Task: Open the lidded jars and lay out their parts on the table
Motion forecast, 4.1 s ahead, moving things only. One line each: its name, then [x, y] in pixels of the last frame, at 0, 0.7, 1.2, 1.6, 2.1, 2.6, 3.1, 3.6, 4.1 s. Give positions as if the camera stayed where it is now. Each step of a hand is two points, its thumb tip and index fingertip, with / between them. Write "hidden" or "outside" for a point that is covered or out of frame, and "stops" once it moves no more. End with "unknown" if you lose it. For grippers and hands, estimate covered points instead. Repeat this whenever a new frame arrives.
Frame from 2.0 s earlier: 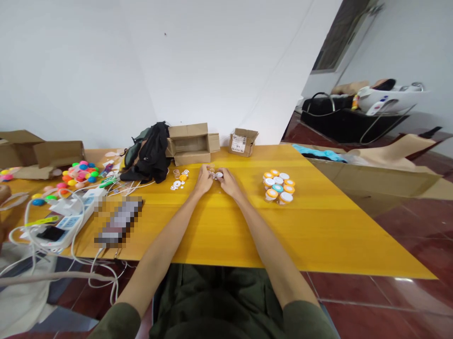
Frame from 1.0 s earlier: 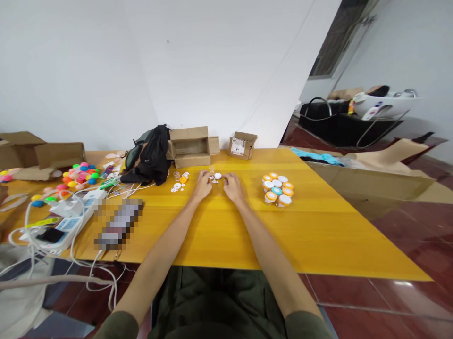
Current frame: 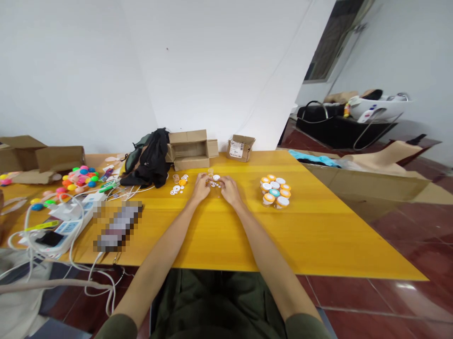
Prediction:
left hand: [208, 184]/[213, 182] [210, 184]/[212, 180] [211, 184]/[212, 181] [212, 183]/[214, 181] [213, 184]/[214, 181] [212, 183]/[214, 182] [213, 183]/[214, 182] [212, 183]/[215, 180] [221, 190]/[227, 189]
right hand: [220, 184]/[213, 182] [220, 184]/[214, 183] [220, 198]/[216, 201] [222, 195]/[218, 198] [223, 199]/[217, 200] [220, 198]/[214, 197] [223, 181]/[220, 182] [229, 185]/[220, 184] [258, 201]/[252, 189]

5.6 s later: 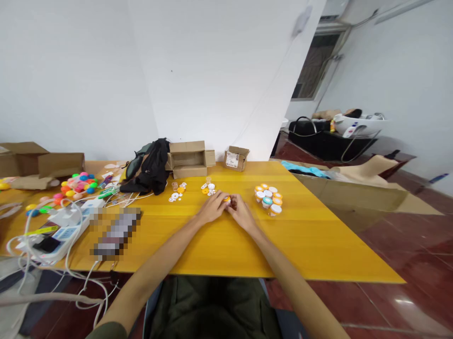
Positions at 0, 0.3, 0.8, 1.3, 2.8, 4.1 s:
left hand: [228, 202]/[232, 199] [226, 204]/[229, 199] [221, 196]/[226, 192] [216, 189]/[218, 186] [230, 208]/[235, 198] [231, 207]/[231, 197]
right hand: [225, 205]/[225, 199] [225, 206]/[226, 203] [232, 199]/[233, 197] [230, 200]/[231, 198] stops

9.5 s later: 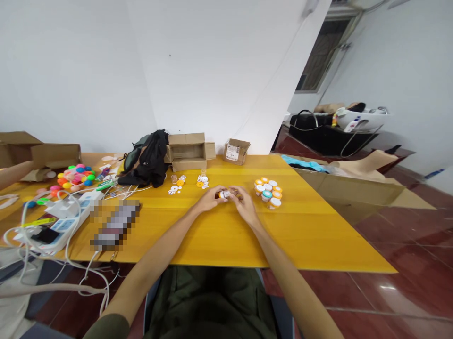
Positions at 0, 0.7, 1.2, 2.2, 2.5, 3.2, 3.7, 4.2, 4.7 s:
small clear plastic jar: [232, 194] [227, 192] [227, 183] [228, 177] stops
left hand: [229, 201]/[229, 192] [222, 195]/[221, 190] [223, 198]/[221, 195] [225, 196]/[221, 195] [225, 194]/[220, 192] [223, 192]/[222, 191] stops
right hand: [228, 193]/[226, 189] [227, 196]/[223, 190] [226, 186]/[226, 173] [225, 190]/[219, 190] [217, 194]/[216, 190] [217, 194]/[218, 191] [219, 192]/[218, 192] stops

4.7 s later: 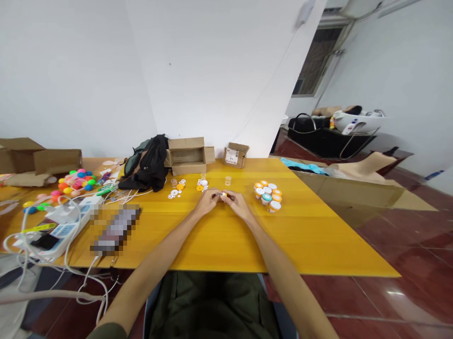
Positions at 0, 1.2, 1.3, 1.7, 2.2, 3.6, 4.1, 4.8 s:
left hand: [220, 196]/[226, 198] [223, 193]/[220, 193] [223, 193]/[220, 193] [225, 196]/[224, 191] [227, 198]/[226, 193] [219, 198]/[220, 198] [215, 198]/[217, 200] [223, 193]/[221, 191]
right hand: [220, 197]/[219, 199] [219, 197]/[218, 195] [219, 195]/[218, 196] [221, 192]/[220, 197] [224, 190]/[224, 200] [226, 188]/[226, 199] [221, 192]/[222, 197] [221, 192]/[218, 195]

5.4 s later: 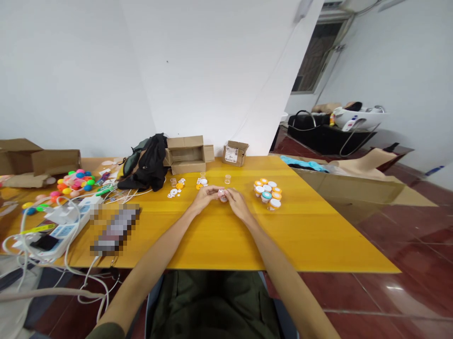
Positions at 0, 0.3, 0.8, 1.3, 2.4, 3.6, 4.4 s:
small white lid valve: [221, 191] [220, 191] [222, 190] [215, 203] hidden hidden hidden
left hand: [224, 195]/[224, 190] [223, 194]/[223, 189] [219, 197]/[219, 196] [211, 197]/[217, 195] [225, 204]/[222, 197] [220, 199]/[221, 193] [223, 201]/[222, 195]
right hand: [222, 189]/[221, 200] [223, 188]/[223, 200] [223, 189]/[222, 197] [215, 203]/[213, 204] [218, 195]/[219, 195] [224, 195]/[220, 194] [221, 197]/[220, 200]

